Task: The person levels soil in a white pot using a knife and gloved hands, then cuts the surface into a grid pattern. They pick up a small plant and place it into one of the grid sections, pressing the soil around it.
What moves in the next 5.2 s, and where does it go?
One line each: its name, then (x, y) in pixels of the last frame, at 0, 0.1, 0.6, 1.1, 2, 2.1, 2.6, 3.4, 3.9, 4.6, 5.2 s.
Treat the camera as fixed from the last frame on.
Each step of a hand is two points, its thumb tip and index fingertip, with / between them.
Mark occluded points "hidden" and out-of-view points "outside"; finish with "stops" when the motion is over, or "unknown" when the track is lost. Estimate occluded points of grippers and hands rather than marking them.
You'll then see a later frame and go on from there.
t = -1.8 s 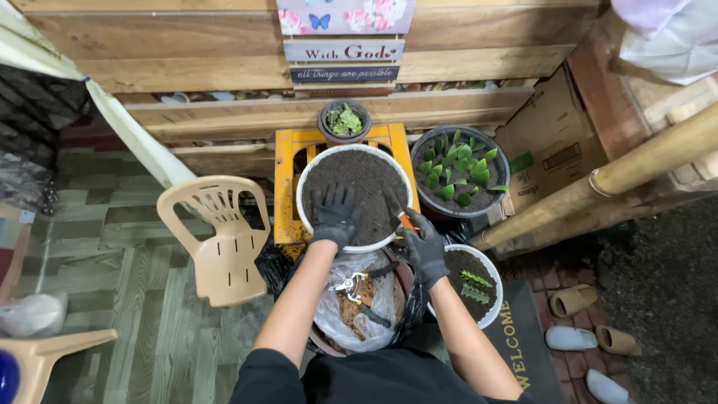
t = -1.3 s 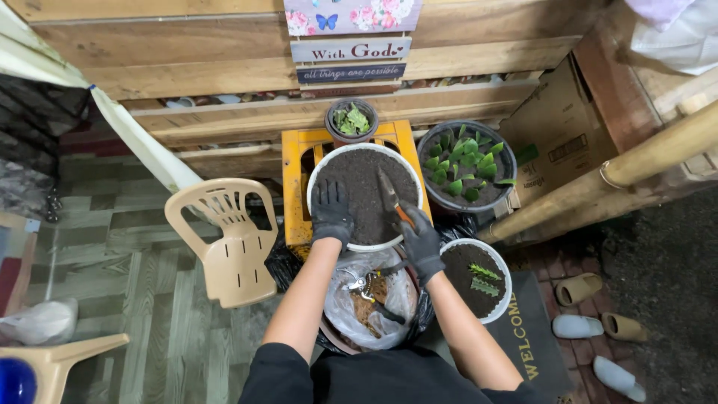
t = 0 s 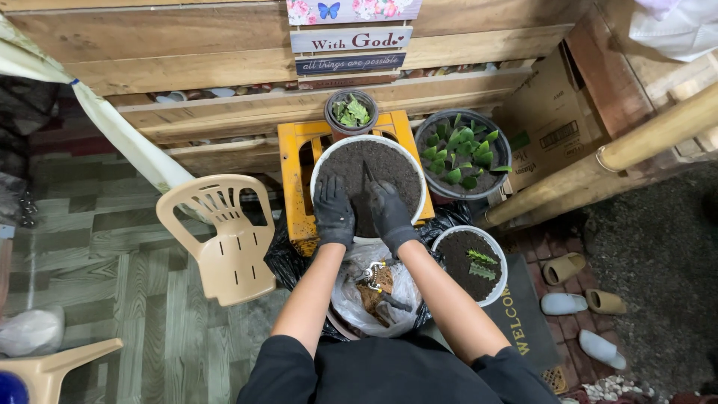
orange-handled knife: (374, 185) (373, 185) (372, 199) (379, 217) (388, 250) (388, 250) (403, 241) (404, 181) (398, 172) (409, 171) (415, 175)
left hand: (345, 197)/(338, 178) (345, 198)/(338, 180) (344, 199)/(339, 179) (343, 199)/(339, 180) (344, 200)/(339, 182) (342, 199)/(339, 182) (342, 186)/(340, 180) (347, 204)/(342, 191) (349, 203)/(345, 191) (352, 200)/(347, 193) (343, 194)/(336, 190)
right hand: (374, 202)/(372, 184) (374, 205)/(372, 187) (376, 222)/(374, 202) (383, 240)/(379, 220) (389, 265)/(383, 248) (390, 266)/(383, 249) (411, 262)/(404, 239) (403, 191)/(402, 172) (399, 184)/(397, 165) (421, 181)/(420, 165) (424, 188)/(423, 173)

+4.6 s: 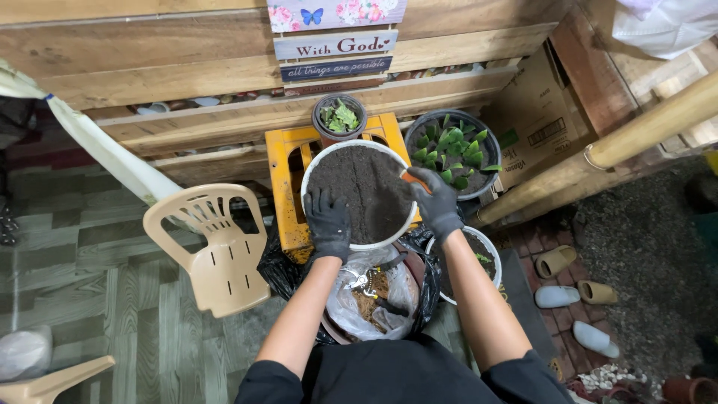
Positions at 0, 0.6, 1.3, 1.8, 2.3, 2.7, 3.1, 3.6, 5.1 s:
orange-handled knife: (402, 175) (408, 179) (385, 170) (387, 183) (392, 205) (399, 225) (402, 242) (416, 187) (410, 215)
left hand: (346, 206)/(340, 200) (336, 200)/(329, 196) (332, 205)/(331, 189) stops
right hand: (414, 184)/(413, 169) (418, 192)/(416, 177) (387, 182)/(385, 166) (391, 196)/(387, 180) (397, 217)/(394, 202) (402, 236)/(401, 223) (408, 256)/(404, 240) (418, 199)/(418, 183) (415, 233)/(413, 216)

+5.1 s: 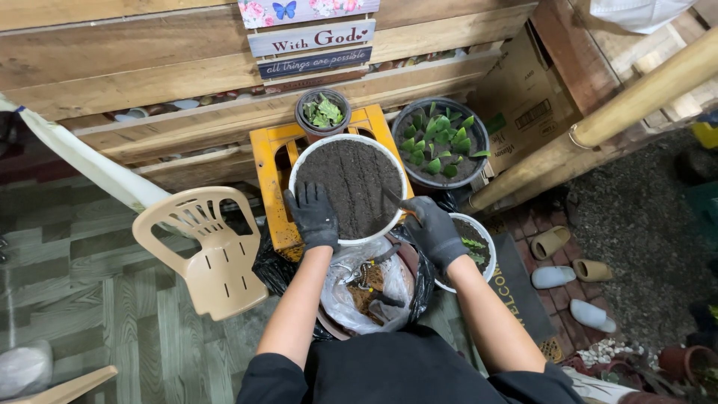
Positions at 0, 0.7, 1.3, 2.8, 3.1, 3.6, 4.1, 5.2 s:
orange-handled knife: (401, 204) (409, 222) (389, 184) (343, 196) (346, 210) (351, 231) (355, 247) (323, 183)
left hand: (322, 203)/(318, 183) (321, 202)/(317, 185) (316, 197)/(311, 180) (310, 204)/(302, 189) (309, 203)/(302, 190) (311, 203)/(303, 188) (311, 202)/(301, 189) (306, 205)/(295, 185)
right hand: (407, 221)/(404, 205) (411, 234)/(409, 216) (394, 191)/(392, 174) (345, 209)/(345, 191) (347, 222)/(349, 204) (352, 243)/(353, 225) (355, 258)/(355, 241) (325, 196)/(324, 177)

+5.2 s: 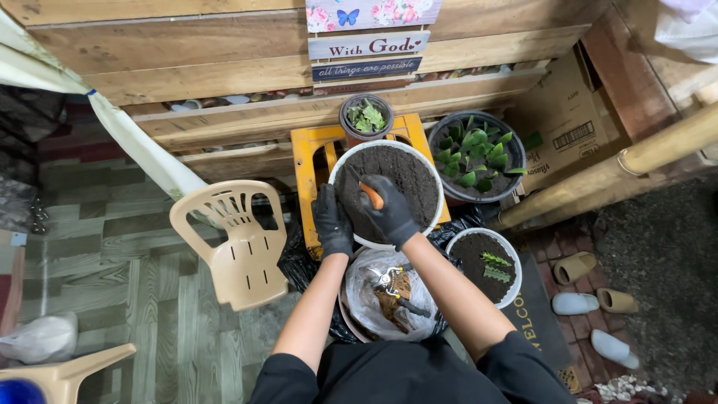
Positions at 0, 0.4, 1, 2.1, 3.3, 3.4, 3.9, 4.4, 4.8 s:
orange-handled knife: (361, 185) (360, 183) (366, 214) (392, 240) (473, 219) (476, 218) (478, 221) (460, 218) (412, 176)
left hand: (337, 205)/(329, 185) (337, 202)/(329, 184) (335, 204)/(327, 186) (333, 205)/(329, 187) (386, 241)/(372, 228) (378, 242)/(371, 229) (347, 219)/(352, 215) (331, 195)/(332, 196) (332, 198)/(332, 197)
right hand: (362, 197)/(364, 180) (360, 195)/(361, 178) (367, 226)/(370, 209) (394, 249)/(395, 235) (502, 225)/(492, 215) (506, 225)/(495, 215) (506, 227)/(497, 217) (483, 224)/(475, 213) (416, 187)/(418, 170)

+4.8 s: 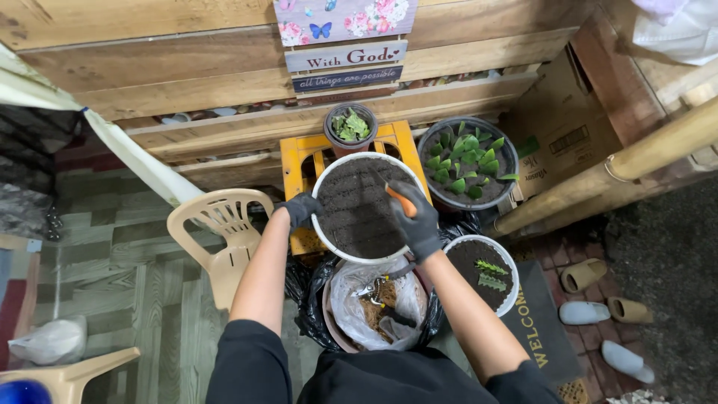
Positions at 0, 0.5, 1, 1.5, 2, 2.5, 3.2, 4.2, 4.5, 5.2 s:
orange-handled knife: (388, 190) (369, 181) (366, 188) (372, 214) (379, 242) (383, 262) (394, 273) (410, 254) (409, 250) (413, 218)
left hand: (321, 210)/(322, 208) (322, 212)/(309, 197) (318, 208)/(306, 199) (317, 210)/(306, 202) (319, 211)/(307, 203) (318, 211)/(305, 203) (316, 214)/(304, 204) (348, 244)/(321, 223) (374, 291)/(370, 275) (338, 253)/(324, 245)
right hand: (393, 201)/(395, 184) (370, 192)/(371, 174) (368, 199)/(369, 181) (375, 228)/(376, 210) (380, 257)/(383, 236) (385, 278)/(387, 258) (395, 283)/(395, 267) (414, 264)/(418, 247) (412, 261)/(416, 242) (414, 232)/(418, 213)

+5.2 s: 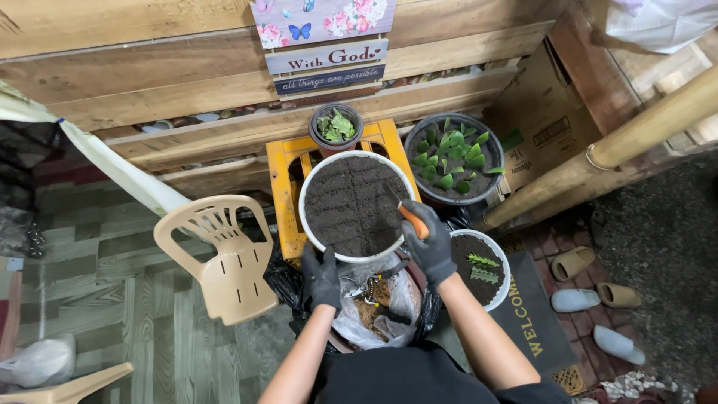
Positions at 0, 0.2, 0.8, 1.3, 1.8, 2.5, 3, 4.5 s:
orange-handled knife: (402, 209) (390, 189) (377, 173) (379, 186) (385, 208) (394, 239) (398, 256) (406, 214)
left hand: (330, 250)/(316, 243) (356, 239)/(330, 223) (370, 234)/(347, 208) (359, 232)/(349, 208) stops
right hand: (404, 223)/(406, 204) (394, 199)/(396, 181) (381, 181)/(382, 166) (382, 196)/(382, 181) (388, 219)/(388, 202) (397, 251)/(397, 231) (399, 265)/(401, 250) (409, 226)/(409, 208)

